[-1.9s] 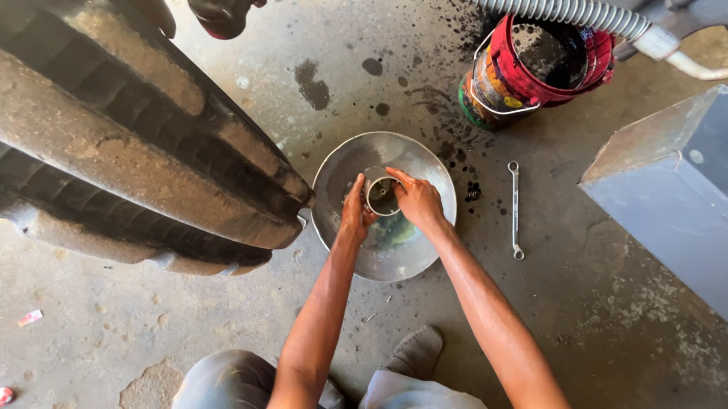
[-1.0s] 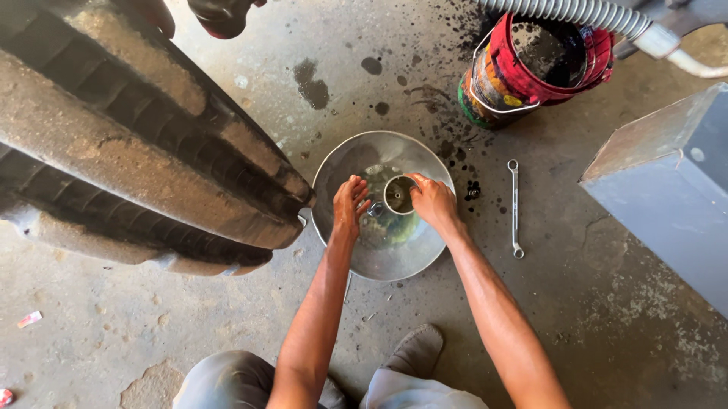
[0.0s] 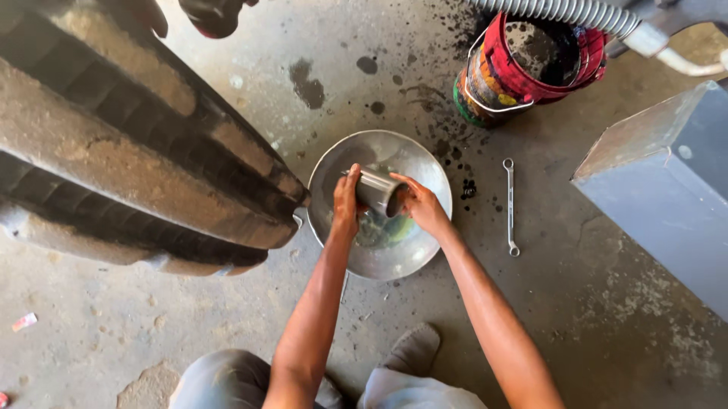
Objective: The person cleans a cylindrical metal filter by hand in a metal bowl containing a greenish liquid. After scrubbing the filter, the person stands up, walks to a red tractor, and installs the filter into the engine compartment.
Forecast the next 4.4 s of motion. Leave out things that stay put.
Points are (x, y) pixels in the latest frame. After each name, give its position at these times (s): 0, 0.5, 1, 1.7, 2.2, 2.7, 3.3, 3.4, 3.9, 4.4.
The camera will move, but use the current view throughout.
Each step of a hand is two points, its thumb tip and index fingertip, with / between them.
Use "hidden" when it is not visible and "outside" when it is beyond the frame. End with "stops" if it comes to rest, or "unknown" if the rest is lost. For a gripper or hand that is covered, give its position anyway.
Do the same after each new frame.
grey cylindrical metal filter housing: (377, 191) (375, 169) (357, 207) (382, 206) (390, 218) (394, 201) (379, 210) (382, 205) (377, 189) (352, 200)
left hand: (355, 166)/(362, 177) (395, 176)/(362, 146) (334, 189)/(358, 191) (366, 181)/(381, 190) (380, 192)/(389, 207) (381, 183)/(381, 187) (362, 186)/(372, 200) (363, 185)/(368, 190) (397, 192)/(364, 161) (333, 186)/(360, 187)
right hand: (406, 201)/(393, 178) (418, 194)/(418, 186) (402, 184)/(395, 188) (379, 224)/(369, 219) (379, 226)/(371, 220) (383, 205)/(378, 196) (382, 208)/(373, 201) (383, 209)/(374, 201) (405, 223)/(400, 222) (395, 206)/(389, 211)

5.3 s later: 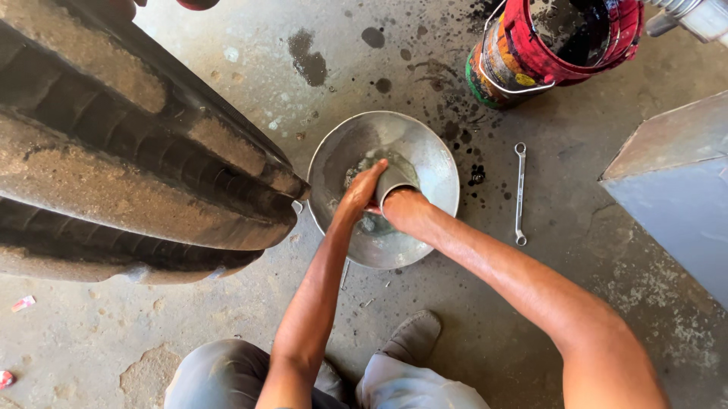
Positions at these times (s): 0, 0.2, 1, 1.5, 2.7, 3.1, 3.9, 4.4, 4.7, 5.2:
grey cylindrical metal filter housing: (394, 189) (394, 180) (396, 204) (396, 206) (395, 178) (384, 166) (365, 174) (368, 184) (373, 184) (392, 192)
left hand: (381, 162)/(384, 174) (369, 160)/(379, 169) (391, 174)/(390, 190) (388, 175)/(387, 189) (382, 156)/(386, 162) (370, 142)/(364, 144) (341, 150)/(362, 158) (348, 165)/(369, 172) (354, 162)/(371, 175) (377, 169)/(382, 176)
right hand: (386, 210)/(379, 202) (387, 203)/(381, 198) (391, 220)/(382, 211) (401, 224)/(392, 215) (396, 197)/(390, 191) (397, 196)/(391, 189) (431, 184)/(432, 182) (387, 164)/(379, 170) (385, 189)/(375, 182) (387, 206)/(381, 206)

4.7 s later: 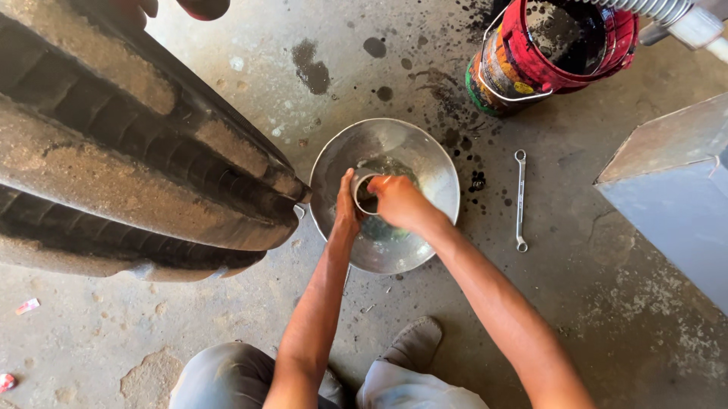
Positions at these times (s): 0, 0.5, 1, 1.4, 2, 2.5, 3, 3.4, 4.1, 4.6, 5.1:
grey cylindrical metal filter housing: (369, 191) (388, 199) (388, 200) (385, 183) (372, 156) (358, 194) (359, 186) (390, 173) (376, 177) (388, 164) (355, 186)
left hand: (350, 169)/(367, 182) (373, 176)/(378, 183) (379, 177)/(386, 184) (371, 161)/(380, 178) (392, 166)/(357, 134) (333, 176)/(346, 179) (337, 168)/(356, 176) (352, 171)/(361, 173) (364, 159)/(361, 156) (398, 170)/(367, 132) (328, 170)/(349, 167)
right hand: (380, 195)/(370, 189) (383, 212)/(378, 212) (379, 213)/(373, 210) (376, 206)/(370, 200) (420, 192)/(418, 186) (400, 183)/(392, 184) (372, 173)/(371, 160) (403, 170)/(405, 147) (387, 194)/(385, 176) (388, 193)/(386, 183) (398, 192)/(392, 192)

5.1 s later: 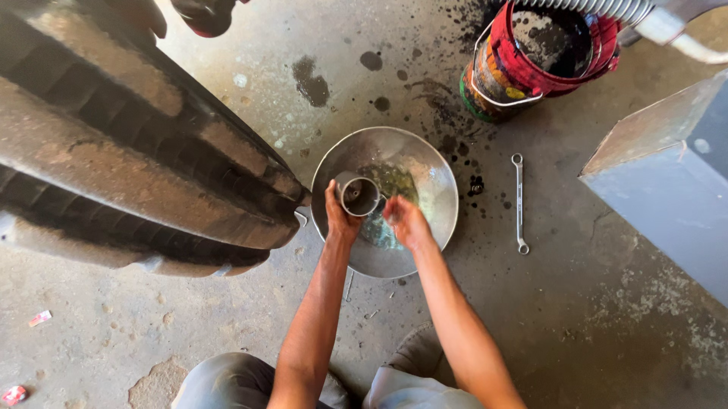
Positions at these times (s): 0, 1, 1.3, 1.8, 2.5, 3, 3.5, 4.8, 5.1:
grey cylindrical metal filter housing: (357, 195) (368, 184) (359, 189) (355, 191) (375, 181) (361, 182) (344, 179) (385, 158) (413, 152)
left hand: (331, 181)/(351, 178) (362, 168)/(348, 170) (343, 165)/(342, 174) (347, 167)/(334, 175) (370, 161)/(348, 165) (355, 156)/(329, 162) (328, 157)/(325, 162) (402, 172)/(370, 128) (397, 141)/(391, 107)
right hand: (399, 200)/(393, 200) (379, 221)/(370, 208) (374, 236)/(359, 209) (371, 231)/(359, 214) (379, 214)/(376, 207) (373, 219)/(368, 209) (367, 228)/(346, 207) (392, 195)/(411, 134) (395, 174)/(430, 130)

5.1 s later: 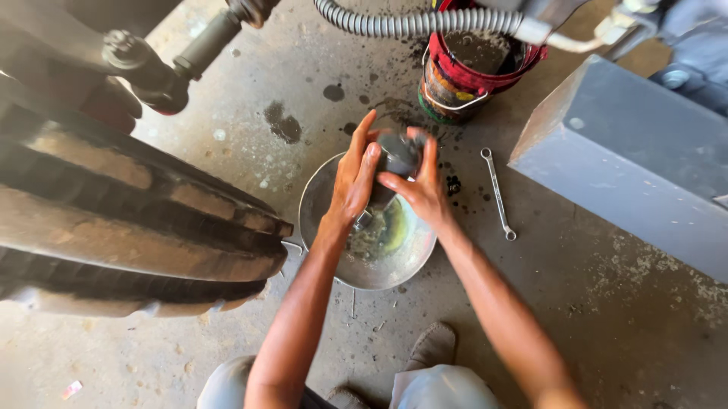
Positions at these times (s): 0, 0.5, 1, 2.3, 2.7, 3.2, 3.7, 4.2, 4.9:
grey cylindrical metal filter housing: (397, 155) (431, 203) (468, 207) outside outside hidden hidden hidden hidden
left hand: (375, 146)/(369, 117) (392, 148)/(398, 147) (426, 170)/(443, 182) (434, 188)/(447, 196) (400, 189)/(408, 192) (355, 217)/(361, 206) (365, 210)/(370, 216) (362, 209)/(368, 211) (375, 215)/(371, 204)
right hand: (384, 178)/(411, 132) (406, 225)/(459, 184) (558, 218)/(516, 191) outside (716, 300)/outside (395, 215)/(397, 209) (391, 209)/(382, 208) (392, 202)/(383, 199) (400, 208)/(396, 206)

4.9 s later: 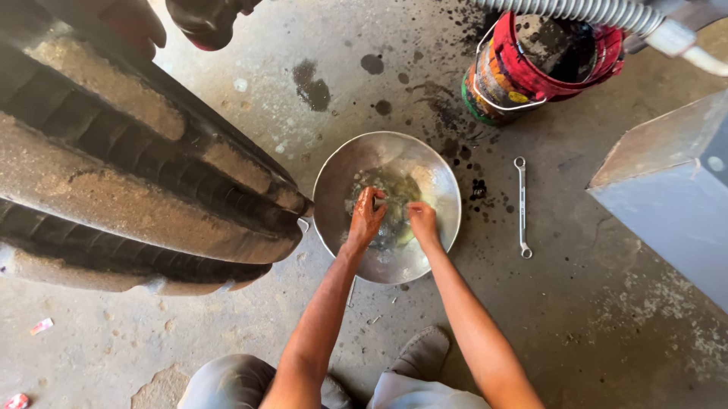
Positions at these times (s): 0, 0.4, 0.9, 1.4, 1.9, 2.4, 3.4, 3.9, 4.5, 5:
small metal sleeve: (377, 203) (382, 206) (390, 203) (399, 205) (409, 207) (396, 206) (368, 204) (367, 209) stops
left hand: (382, 206)/(379, 194) (388, 213)/(382, 186) (385, 214)/(390, 190) (399, 217)/(405, 196) (401, 205)/(406, 191) (395, 192)/(394, 196) (367, 192)/(373, 195) (364, 190)/(374, 194) (366, 185)/(363, 181) (368, 212)/(376, 202)
right hand: (409, 203)/(405, 200) (407, 196)/(401, 193) (391, 208)/(397, 200) (399, 204)/(392, 205) (406, 199)/(401, 201) (403, 201)/(405, 193) (388, 207)/(379, 204) (406, 209)/(403, 203) (405, 210)/(402, 203) (388, 212)/(381, 208)

